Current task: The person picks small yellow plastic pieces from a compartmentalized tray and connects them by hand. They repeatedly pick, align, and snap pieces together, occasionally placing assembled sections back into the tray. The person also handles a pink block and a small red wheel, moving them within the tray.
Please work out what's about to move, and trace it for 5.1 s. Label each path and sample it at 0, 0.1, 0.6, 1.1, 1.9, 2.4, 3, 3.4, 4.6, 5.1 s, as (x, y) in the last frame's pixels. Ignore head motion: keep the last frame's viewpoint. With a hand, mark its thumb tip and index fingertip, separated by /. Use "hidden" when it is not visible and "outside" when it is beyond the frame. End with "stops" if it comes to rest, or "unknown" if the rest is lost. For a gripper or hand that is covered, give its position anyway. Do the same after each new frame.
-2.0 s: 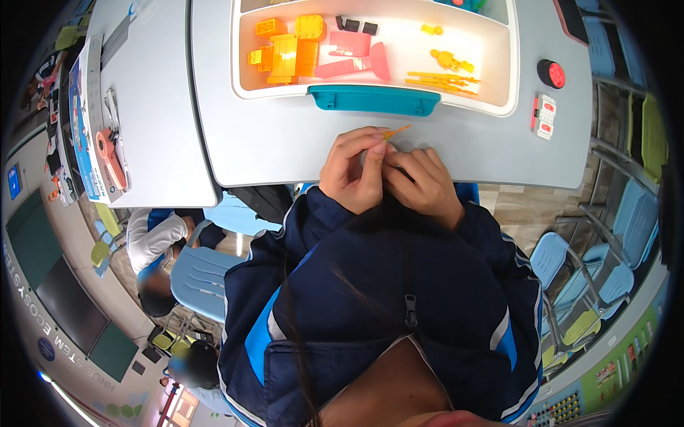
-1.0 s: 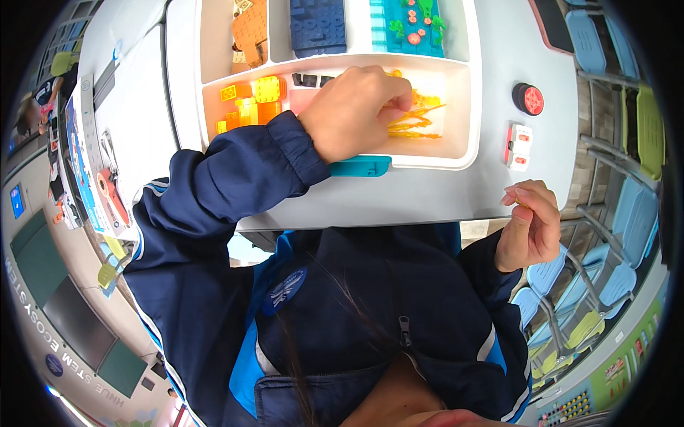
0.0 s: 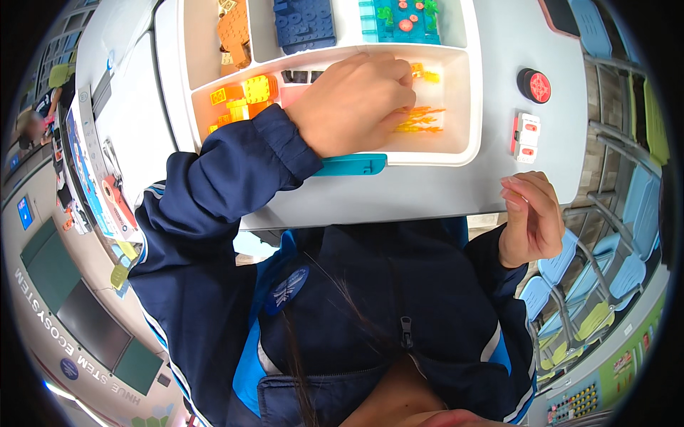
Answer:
translucent orange flame piece: (426, 111) (426, 111) (430, 103) (446, 211) (476, 266) (458, 271) (473, 253) (448, 245) (424, 233) (430, 77)
translucent yellow rod: hidden hidden hidden (415, 224) (421, 274) (419, 256) (389, 250) (371, 246) (350, 236) (384, 83)
left hand: (400, 109)/(404, 104) (404, 108)/(409, 102) (405, 107)/(404, 98) (402, 234)/(409, 223) (405, 281)/(411, 269) (412, 259)/(415, 254) (417, 250)/(425, 236) (405, 249)/(404, 243) (391, 238)/(393, 208) (416, 86)/(411, 87)
right hand: (501, 188)/(516, 177) (499, 188)/(514, 178) (495, 206)/(503, 197) (430, 226)/(425, 201) (458, 267)/(439, 233) (431, 258)/(427, 246) (439, 238)/(442, 222) (430, 249)/(415, 222) (429, 221)/(428, 195) (468, 143)/(449, 125)

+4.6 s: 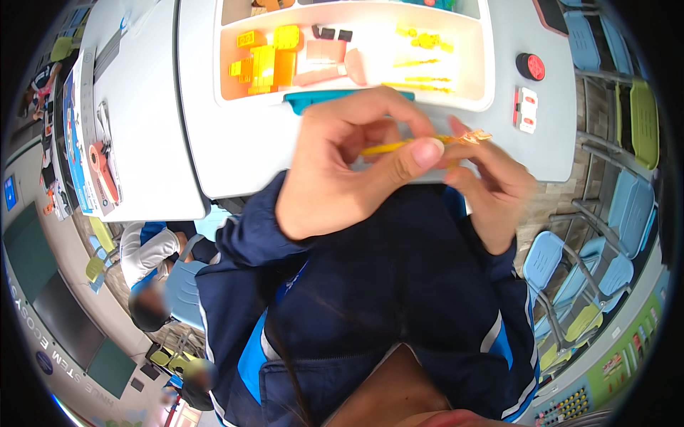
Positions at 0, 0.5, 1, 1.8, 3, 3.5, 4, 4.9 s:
translucent orange flame piece: (470, 138) (453, 41) hidden hidden hidden hidden hidden hidden
translucent yellow rod: (391, 147) (412, 42) hidden hidden hidden hidden hidden hidden
translucent yellow rod: hidden hidden hidden (442, 131) (438, 183) (450, 184) (436, 176) (442, 171)
translucent orange flame piece: hidden hidden hidden hidden (513, 168) (515, 188) (503, 178) (512, 159)
left hand: (437, 145)/(436, 119) (442, 45)/(434, 50) (408, 61)/(428, 51) (441, 132)/(447, 108) (421, 189)/(429, 209) (433, 190)/(439, 203) (427, 180)/(441, 187) (425, 177)/(438, 186)
right hand: (456, 160)/(455, 132) (483, 101)/(467, 84) (445, 86)/(446, 88) (498, 140)/(503, 126) (494, 165)/(481, 127) (485, 162)/(488, 142) (469, 167)/(461, 143) (487, 153)/(460, 141)

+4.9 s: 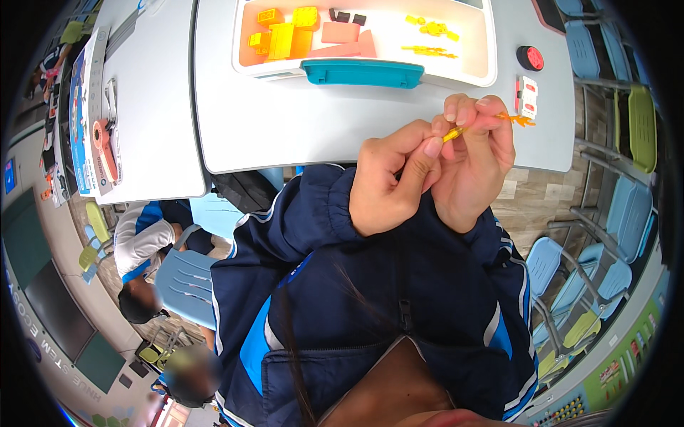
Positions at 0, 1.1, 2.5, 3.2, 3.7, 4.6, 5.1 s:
translucent yellow rod: (451, 135) (444, 115) hidden hidden hidden hidden hidden
translucent orange flame piece: (516, 120) (484, 93) hidden hidden hidden hidden hidden
small round yellow piece: hidden hidden hidden (402, 86) (431, 136) hidden hidden
small round yellow piece: hidden hidden hidden (464, 98) (459, 128) hidden hidden
left hand: (435, 140)/(447, 153) (429, 121)/(437, 140) (395, 30)/(392, 24) (400, 97)/(410, 66) (421, 149)/(431, 110) (405, 139)/(429, 125) (396, 140)/(430, 122)
right hand: (493, 115)/(467, 105) (473, 109)/(432, 101) (437, 43)/(436, 40) (464, 109)/(458, 64) (458, 153)/(470, 112) (459, 147)/(439, 129) (441, 141)/(429, 123)

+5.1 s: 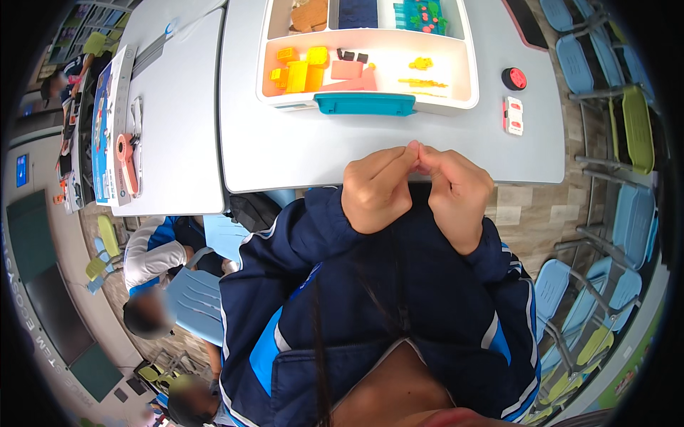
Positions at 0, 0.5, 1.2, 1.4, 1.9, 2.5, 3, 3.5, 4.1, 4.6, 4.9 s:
pink T-shaped tool: (353, 83) (353, 83) (353, 83) hidden hidden hidden (366, 87) (325, 64) (315, 64) (439, 94) (409, 59)
left hand: (395, 160)/(422, 143) (389, 76)/(392, 70) (371, 76)/(376, 70) (371, 80)/(374, 74) (389, 76)/(393, 69) (385, 74)/(390, 66) (360, 95)/(362, 74) (314, 75)/(327, 46) (308, 78)/(318, 47) (434, 97)/(430, 83) (401, 68)/(408, 50)
right hand: (435, 161)/(422, 143) (495, 134)/(498, 119) (472, 151)/(471, 140) (506, 147)/(507, 134) (532, 145)/(535, 133) (461, 95)/(451, 75) (442, 90)/(427, 66) (423, 97)/(410, 80) (402, 82)/(382, 55) (521, 120)/(525, 96) (516, 127)/(525, 104)

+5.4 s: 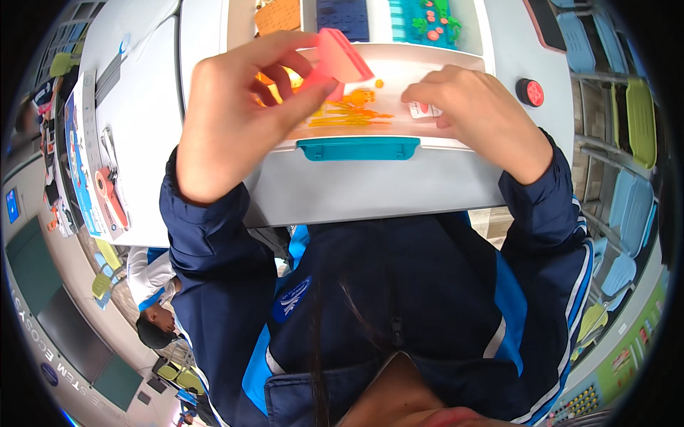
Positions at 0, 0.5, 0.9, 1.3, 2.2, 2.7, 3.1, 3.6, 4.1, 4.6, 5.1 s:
red wheel with black tire: (530, 92) (530, 92) (530, 92) (523, 90) (389, 97) stops
pink T-shaped tool: (327, 70) (451, 79) (452, 80) (423, 83) stops
pink rectangular block: hidden hidden hidden hidden (320, 91) (332, 99) (343, 96) (361, 92) (415, 55) (419, 63) (420, 67)
left hand: (318, 86)/(317, 45) (416, 83)/(421, 72) (421, 94)/(431, 81) (366, 82)/(379, 69) (294, 94)/(306, 77) (309, 94)/(323, 80) (315, 94)/(328, 84) (329, 105)/(357, 71) (383, 73)/(384, 59) (363, 72)/(379, 58) (307, 76)/(317, 64)
right hand: (442, 111)/(418, 95) (520, 164)/(483, 127) (540, 189)/(523, 154) (526, 102)/(526, 74) (399, 98)/(365, 78) (417, 111)/(357, 81) (451, 114)/(410, 77) (501, 133)/(494, 91) (466, 77)/(453, 61) (454, 81)/(441, 66) (445, 81)/(431, 68)

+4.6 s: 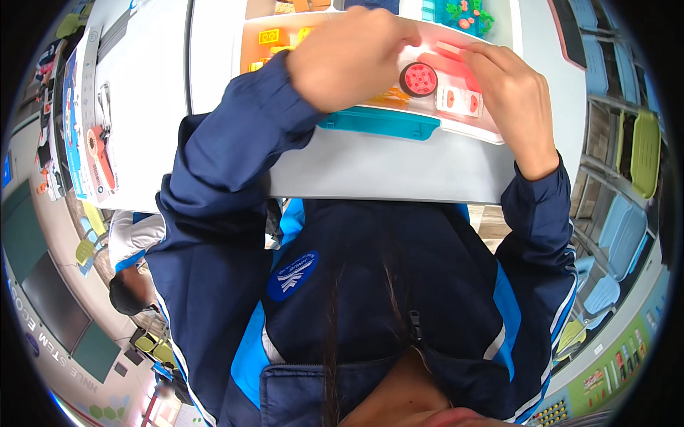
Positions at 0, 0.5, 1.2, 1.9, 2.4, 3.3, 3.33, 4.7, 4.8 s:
white compartment tray with teal latches: (406, 21) (406, 21) (406, 21) (406, 21) (406, 21) (406, 21) (406, 21) outside outside
small black block: (376, 41) (376, 41) (419, 59) (461, 82) stops
left hand: (394, 47)/(412, 37) (334, 41)/(346, 31) (345, 44)/(345, 42) (379, 54)/(369, 52) (447, 75)/(444, 68) (342, 56)/(357, 43) (344, 56)/(359, 43) (300, 99)/(252, 87) (295, 99)/(248, 85)
right hand: (482, 74)/(473, 57) (475, 72)/(465, 56) (382, 53)/(381, 51) (486, 81)/(478, 74) (542, 128)/(534, 101) (531, 145)/(531, 123) (530, 145)/(530, 123) outside outside

